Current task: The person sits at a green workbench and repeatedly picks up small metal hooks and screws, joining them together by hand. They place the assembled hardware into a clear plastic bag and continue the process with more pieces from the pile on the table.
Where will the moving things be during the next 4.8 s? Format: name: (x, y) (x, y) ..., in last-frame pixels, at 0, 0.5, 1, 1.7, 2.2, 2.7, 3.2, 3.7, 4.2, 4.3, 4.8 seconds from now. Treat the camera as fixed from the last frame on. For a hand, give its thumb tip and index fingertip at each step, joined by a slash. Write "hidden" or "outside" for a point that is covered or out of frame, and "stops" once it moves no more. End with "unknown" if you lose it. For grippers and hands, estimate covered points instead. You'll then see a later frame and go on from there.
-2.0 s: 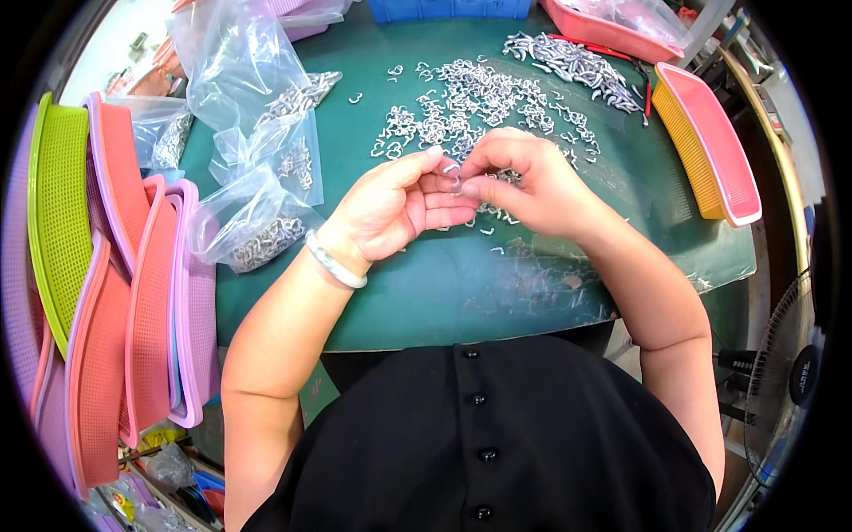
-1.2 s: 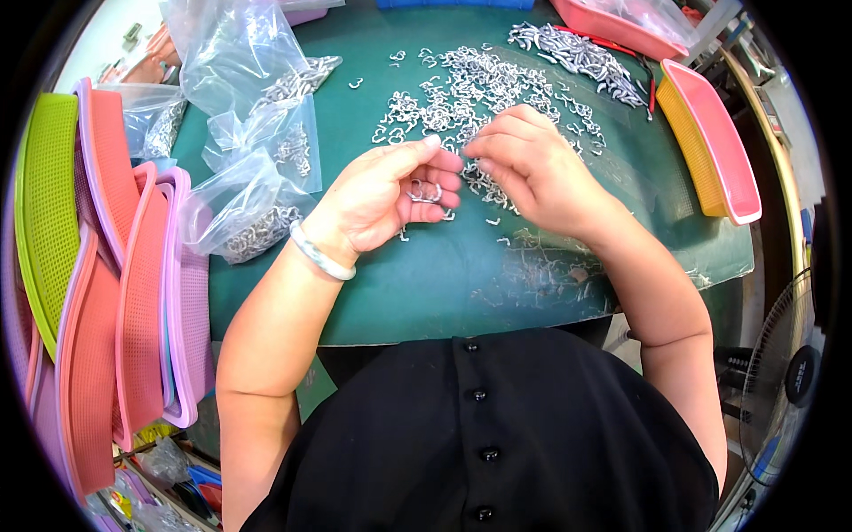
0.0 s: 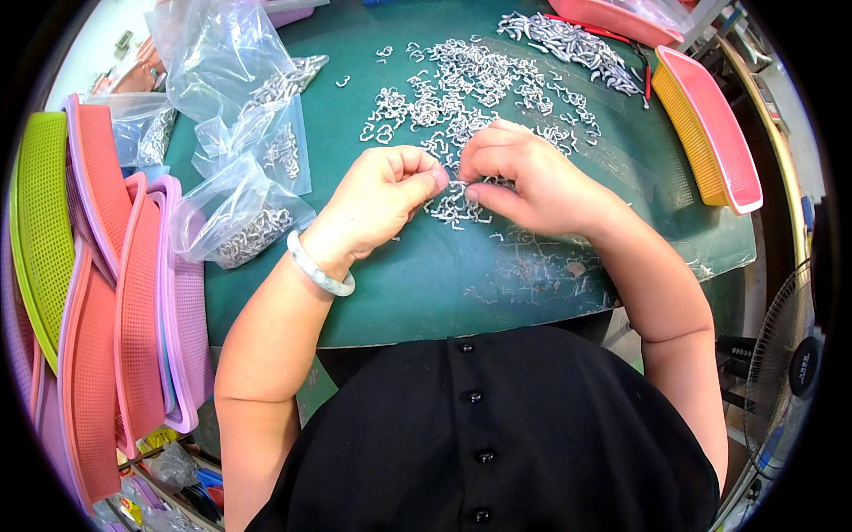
bunch of small metal hooks: hidden (411, 205) (434, 200) (420, 184) (421, 190) hidden hidden hidden (421, 192) stops
left hand: (443, 180)/(447, 188) (443, 173)/(445, 180) (444, 172)/(455, 175) (427, 161)/(442, 155) (462, 194)/(464, 195) (454, 181)/(458, 187) (456, 176)/(458, 182) (448, 171)/(455, 178) (435, 150)/(452, 166) (435, 147)/(447, 167) (427, 162)/(433, 173)
right hand: (483, 190)/(479, 182) (478, 182)/(476, 176) (481, 179)/(479, 173) (490, 193)/(483, 181) (488, 181)/(486, 177) (489, 182)/(479, 167) (485, 189)/(484, 179) (484, 182)/(482, 174) (480, 169)/(474, 158) (480, 172)/(469, 159) (508, 187)/(508, 187)

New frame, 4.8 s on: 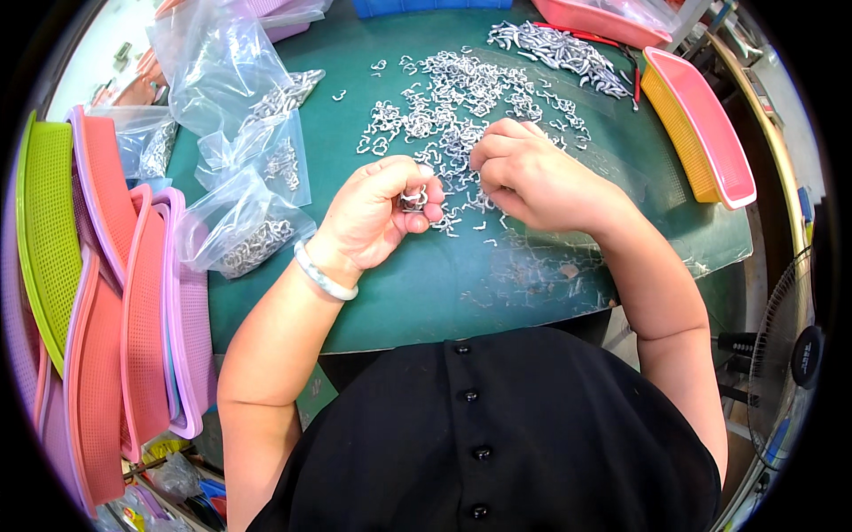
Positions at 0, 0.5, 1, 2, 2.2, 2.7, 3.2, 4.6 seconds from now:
bunch of small metal hooks: (413, 199) (424, 203) (427, 211) (436, 188) (435, 194) (448, 209) (427, 195) (433, 204)
left hand: (421, 172)/(427, 183) (433, 174)/(445, 182) (444, 183)/(456, 186) (443, 167)/(450, 169) (445, 172)/(453, 168) (474, 181)/(478, 184) (465, 206)/(467, 203) (452, 181)/(451, 178)
right hand: (500, 194)/(500, 194) (501, 196)/(500, 194) (504, 192)/(497, 185) (509, 194)/(505, 186) (502, 193)/(502, 187) (494, 181)/(486, 171) (504, 192)/(502, 186) (494, 179)/(494, 176)

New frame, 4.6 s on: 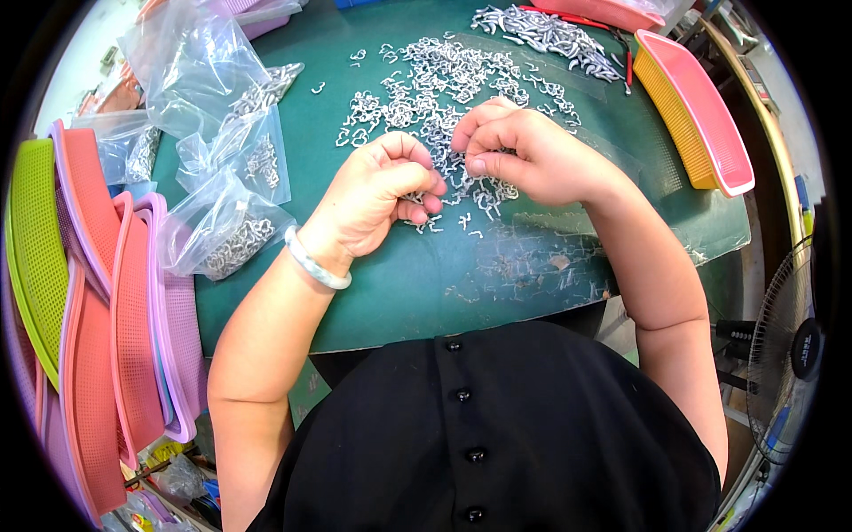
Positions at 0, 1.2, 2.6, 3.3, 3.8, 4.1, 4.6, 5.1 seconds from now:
bunch of small metal hooks: (414, 197) (396, 217) (415, 189) (422, 188) (422, 186) (422, 185) (425, 184) (429, 186)
left hand: (433, 172)/(432, 168) (416, 199)/(415, 206) (420, 163)/(426, 165) (437, 157)/(440, 162) stops
right hand: (478, 168)/(477, 165) (478, 180)/(470, 172) (468, 161)/(463, 170) (456, 157)/(453, 165) (464, 166)/(453, 151) (458, 168)/(451, 156) (458, 166)/(451, 154) (461, 158)/(451, 147)

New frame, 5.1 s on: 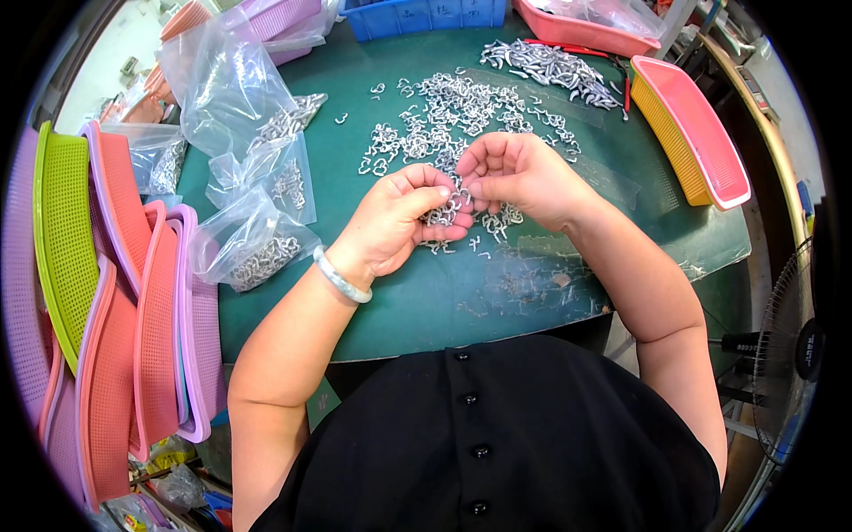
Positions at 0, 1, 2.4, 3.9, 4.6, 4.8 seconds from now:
left hand: (445, 188)/(455, 189) (438, 177)/(452, 169) (428, 230)/(422, 219) (408, 222)/(432, 211) (441, 226)/(436, 215) (437, 225)/(432, 218)
right hand: (471, 186)/(463, 176) (476, 173)/(463, 160) (471, 227)/(469, 225) (486, 211)/(471, 206) (485, 216)/(477, 209) (489, 213)/(480, 208)

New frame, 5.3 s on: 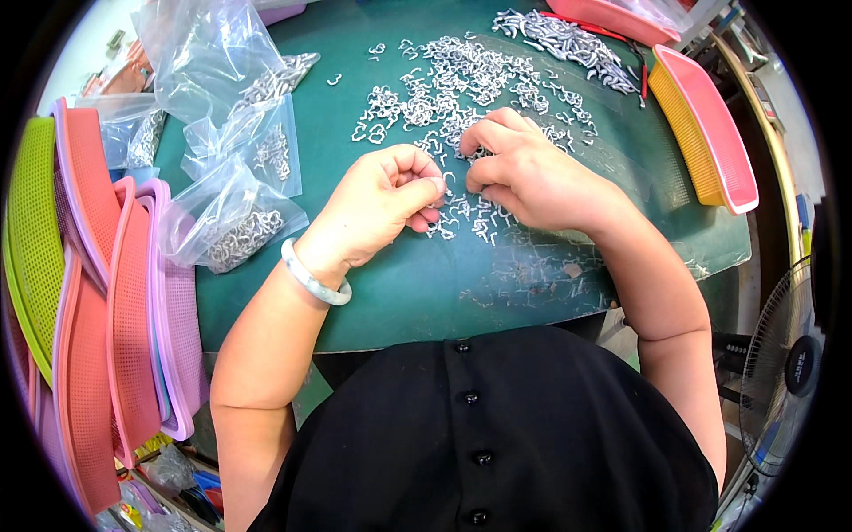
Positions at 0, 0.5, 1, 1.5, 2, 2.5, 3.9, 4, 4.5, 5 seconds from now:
bunch of small metal hooks: (446, 182) (448, 182) (443, 192) (428, 206) (436, 204) hidden (400, 192) (413, 211) (398, 209) (382, 207)
left hand: (443, 183)/(441, 185) (440, 190)/(438, 185) (440, 189)/(444, 182) (434, 191)/(450, 186) (438, 190)/(452, 184) (463, 192)/(471, 196) (433, 200)/(438, 199) (435, 220)/(437, 216) (415, 230)/(416, 223) (394, 214)/(397, 212)
right hand: (494, 194)/(483, 188) (497, 196)/(492, 190) (503, 203)/(493, 195) (503, 209)/(495, 195) (499, 214)/(494, 199) (473, 176)/(471, 180) (495, 209)/(482, 198) (485, 228)/(477, 216) (465, 237)/(458, 222) (445, 237)/(443, 226)

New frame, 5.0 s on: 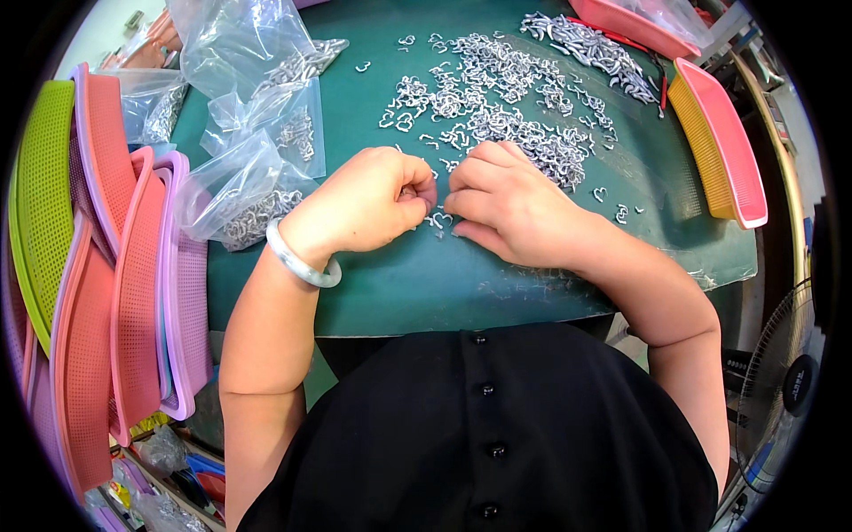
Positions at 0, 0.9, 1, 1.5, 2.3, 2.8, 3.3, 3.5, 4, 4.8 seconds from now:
bunch of small metal hooks: (407, 194) (406, 190) (420, 195) (382, 138) (400, 177) (403, 161) (443, 195) (446, 209) (451, 197) (456, 213)
left hand: (418, 202)/(422, 200) (437, 154)/(440, 176) (442, 156)/(450, 180) (388, 119)/(406, 112) (432, 144)/(433, 158) (411, 139)/(415, 138) (460, 169)/(464, 177) (473, 189)/(474, 188) (486, 211)/(483, 215) (475, 198)/(484, 192)
right hand: (468, 228)/(467, 217) (460, 194)/(464, 187) (461, 185)/(464, 180) (436, 220)/(441, 208) (450, 150)/(453, 157) (520, 219)/(515, 214) (517, 235)/(515, 228) (518, 232)/(514, 227) (521, 207)/(517, 201) (519, 221)/(518, 215)

